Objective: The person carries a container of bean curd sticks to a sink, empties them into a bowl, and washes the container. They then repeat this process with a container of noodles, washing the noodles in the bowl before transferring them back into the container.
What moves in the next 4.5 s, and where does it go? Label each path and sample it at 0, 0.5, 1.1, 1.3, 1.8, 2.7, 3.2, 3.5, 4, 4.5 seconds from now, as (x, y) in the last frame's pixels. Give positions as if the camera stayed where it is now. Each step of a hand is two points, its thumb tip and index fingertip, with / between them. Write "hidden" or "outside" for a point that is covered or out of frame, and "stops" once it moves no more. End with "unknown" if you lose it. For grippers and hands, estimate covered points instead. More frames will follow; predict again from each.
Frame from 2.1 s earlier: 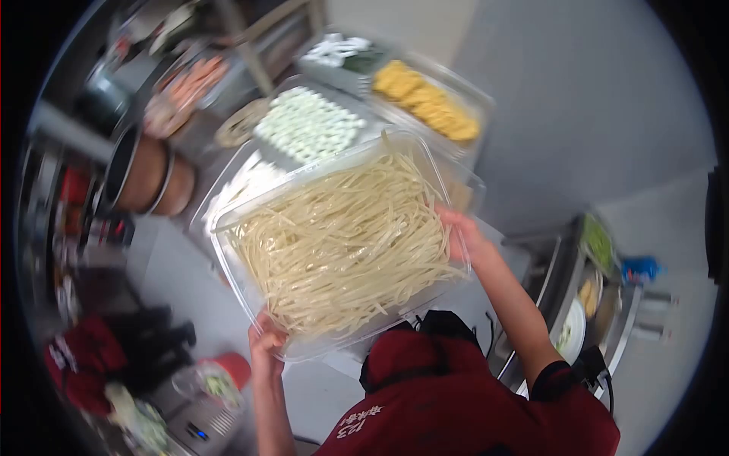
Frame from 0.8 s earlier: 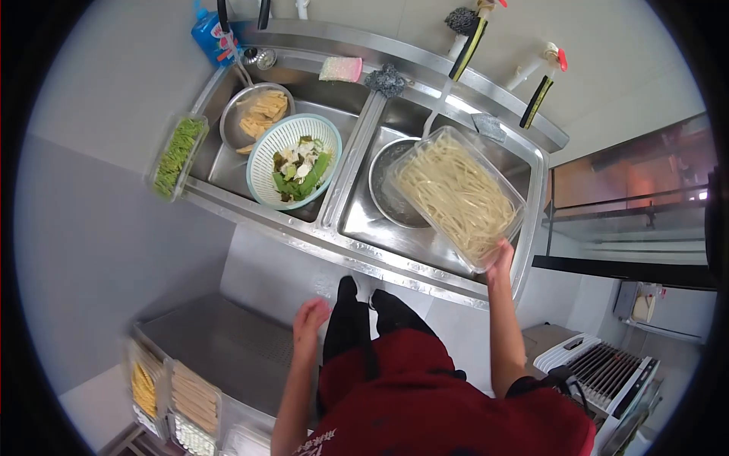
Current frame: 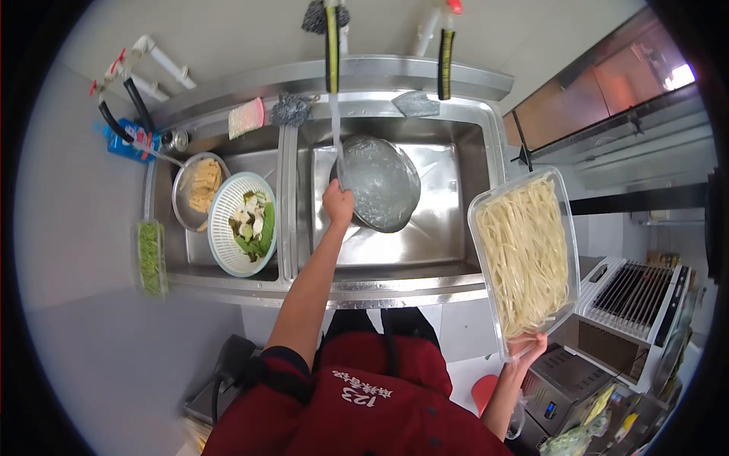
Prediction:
clear plastic noodle tray: (524, 260) (546, 253) (526, 250) (470, 232) (390, 171) (432, 199) (365, 172) (306, 199) (222, 211) (269, 252)
pale yellow noodles: (523, 258) (536, 246) (526, 246) (476, 229) (364, 189) (359, 199) stops
round steel bowl: (377, 182) (386, 162) (365, 189) (349, 183) (362, 188) (360, 194) stops
left hand: (346, 192)/(343, 190) (347, 166)/(348, 162) (325, 213)/(324, 214) (327, 211)/(325, 215) (345, 218)/(346, 217) (330, 263)/(335, 256) (315, 372)/(318, 364) (359, 399)/(360, 391) (372, 426)/(372, 417) outside
right hand: (539, 335)/(535, 308) (547, 324)/(545, 298) (549, 320)/(548, 293) (521, 289)/(519, 266) (413, 166)/(423, 153) (497, 215)/(500, 197) (427, 186)/(430, 164) (354, 197)/(362, 169) (287, 212)/(272, 180) (328, 238)/(324, 234)

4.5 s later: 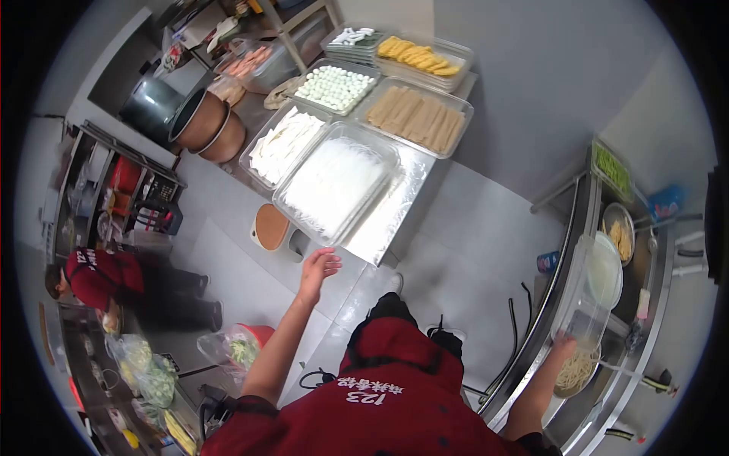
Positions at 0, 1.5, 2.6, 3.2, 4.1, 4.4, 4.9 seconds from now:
clear tray of white vermicelli: (337, 182) (340, 187) (210, 188) (190, 221) (268, 156) (275, 144) (275, 144)
clear tray of flat white slices: (285, 145) (285, 145) (285, 145) (265, 138) (328, 180) (329, 178) (296, 148)
left hand: (331, 255)/(337, 251) (298, 198)/(297, 191) (181, 225)/(195, 216) (168, 259)/(179, 255) (240, 163)/(255, 165) (246, 135)/(252, 133) (285, 170)/(287, 171)
right hand: (571, 338)/(570, 333) (378, 208)/(387, 204) (331, 188)/(336, 184) (297, 152)/(299, 153) (371, 221)/(375, 218) (376, 213)/(380, 215) (349, 190)/(350, 196)

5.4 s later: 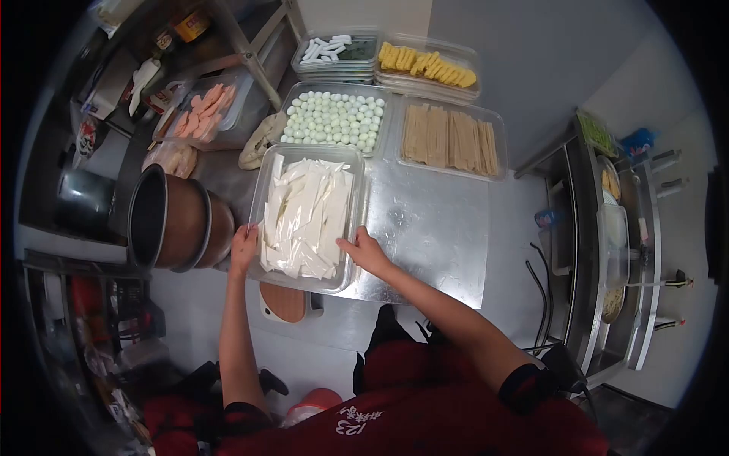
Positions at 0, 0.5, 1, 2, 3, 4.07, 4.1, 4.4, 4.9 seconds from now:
clear plastic noodle tray: (615, 245) (615, 245) (615, 245) (614, 250) (631, 303) (635, 294) (635, 292) (634, 296) (636, 290)
clear tray of flat white slices: (306, 217) (429, 241) hidden hidden hidden hidden hidden hidden hidden
silver-grey scouring cloth: hidden (635, 324) (635, 324) (635, 324) (647, 300) (628, 288) (629, 289) (628, 288) (626, 299)
left hand: (254, 228)/(254, 228) (483, 296)/(483, 295) (588, 269)/(586, 269) (608, 246)/(596, 244) (629, 283)/(624, 284) (628, 282)/(625, 279) (628, 280)/(625, 278) (628, 284)/(624, 282) (630, 280)/(626, 276)
right hand: (345, 241)/(357, 240) (535, 314)/(529, 313) (605, 329)/(602, 327) (598, 286)/(600, 287) (646, 302)/(648, 300) (629, 286)/(631, 286) (629, 287)/(630, 287) (628, 286)/(629, 287) (625, 297)/(627, 294)

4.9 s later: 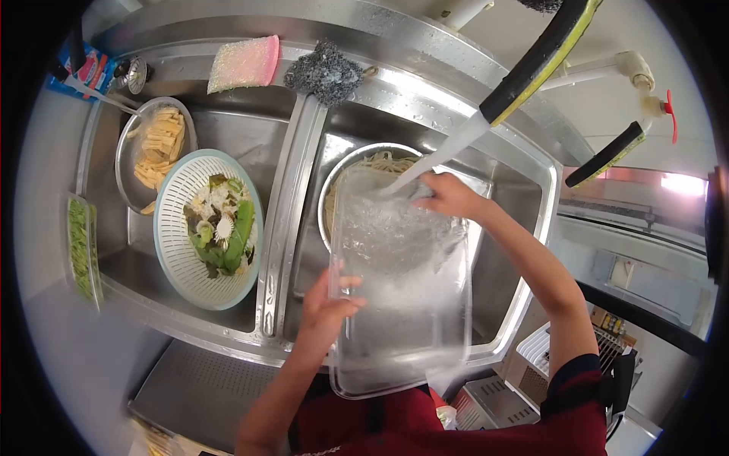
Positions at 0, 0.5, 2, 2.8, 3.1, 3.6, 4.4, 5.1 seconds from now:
clear plastic noodle tray: (401, 283) (376, 242) (295, 194) (390, 186) (379, 187) (387, 196) (405, 183) (415, 198)
silver-grey scouring cloth: (419, 192) (426, 179) (375, 277) (429, 247) (389, 267) (428, 285) (420, 173) (456, 183)
left hand: (355, 306)/(344, 262) (344, 306)/(317, 254) (357, 308)/(293, 272) (358, 265)/(355, 239) (363, 274)/(361, 249) (368, 283)/(363, 260) (370, 260)/(368, 248) (383, 264)/(370, 249)
right hand: (413, 206)/(410, 182) (417, 170)/(417, 154) (377, 256)/(371, 249) (440, 227)/(439, 218) (402, 236)/(402, 226) (437, 260)/(438, 250) (398, 189)/(408, 158) (438, 178)/(462, 166)

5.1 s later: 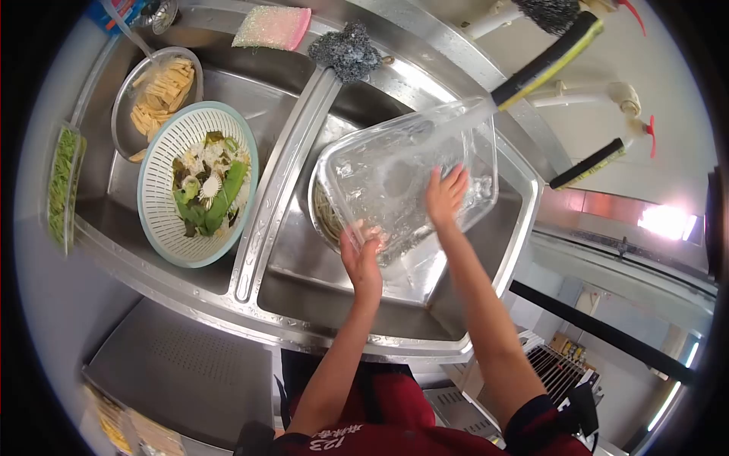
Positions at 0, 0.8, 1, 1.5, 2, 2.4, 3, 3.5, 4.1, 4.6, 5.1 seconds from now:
clear plastic noodle tray: (408, 182) (542, 255) (435, 213) (423, 179) (418, 162) (416, 171) (422, 229) (431, 218) (457, 305) (243, 284) (237, 279)
silver-grey scouring cloth: (447, 177) (533, 337) hidden hidden hidden hidden (497, 141) stops
left hand: (370, 239)/(358, 224) (390, 245)/(384, 222) (320, 168)/(326, 196) (328, 186)/(342, 212) (337, 173)/(351, 187) (335, 187)/(348, 191) (303, 255)/(314, 287) (343, 175)/(326, 129) (518, 360)/(510, 271) (149, 277)/(141, 248) (231, 405)/(226, 399)
right hand: (431, 169)/(453, 163) (565, 312)/(545, 318) (534, 239)/(512, 244) (400, 184)/(400, 151) (454, 153)/(471, 135) (372, 212)/(382, 173) (531, 195)/(503, 190) (530, 261)/(513, 230) (418, 330)/(405, 319) (310, 351)/(317, 332) (352, 215)/(353, 187)

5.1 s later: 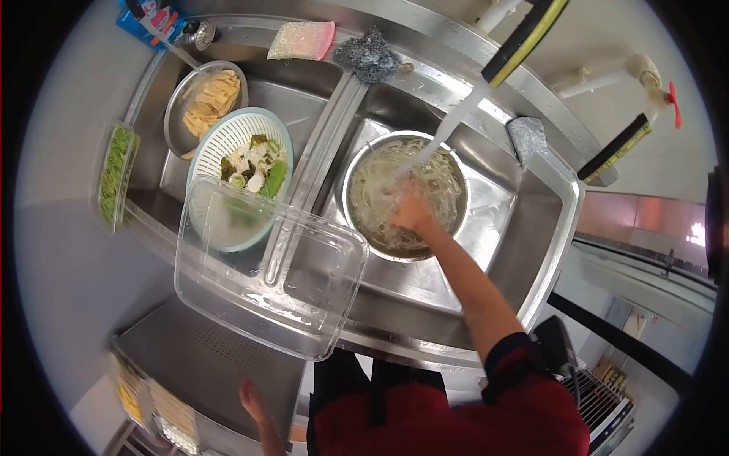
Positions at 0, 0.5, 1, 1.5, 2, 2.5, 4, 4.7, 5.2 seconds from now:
clear plastic noodle tray: (271, 268) (271, 268) (271, 268) (271, 268) (271, 268) (257, 259) (273, 273) stops
pale yellow noodles: (404, 194) (398, 200) (409, 189) (460, 232) (203, 370) (240, 265) (264, 276) stops
left hand: (250, 386)/(246, 380) (276, 396)/(278, 392) (272, 403)/(279, 400) (234, 361)/(243, 352) (252, 325)/(266, 329) (259, 324)/(272, 328) (310, 299)/(291, 266) (262, 377)/(256, 365) (244, 385)/(239, 373)
right hand: (387, 215)/(389, 188) (398, 216)/(409, 170) (388, 198)/(393, 183) (470, 233)/(460, 201) (160, 415)/(135, 357) (261, 300)/(229, 281) (375, 214)/(396, 179) (392, 191)/(397, 180) (455, 190)/(451, 165)

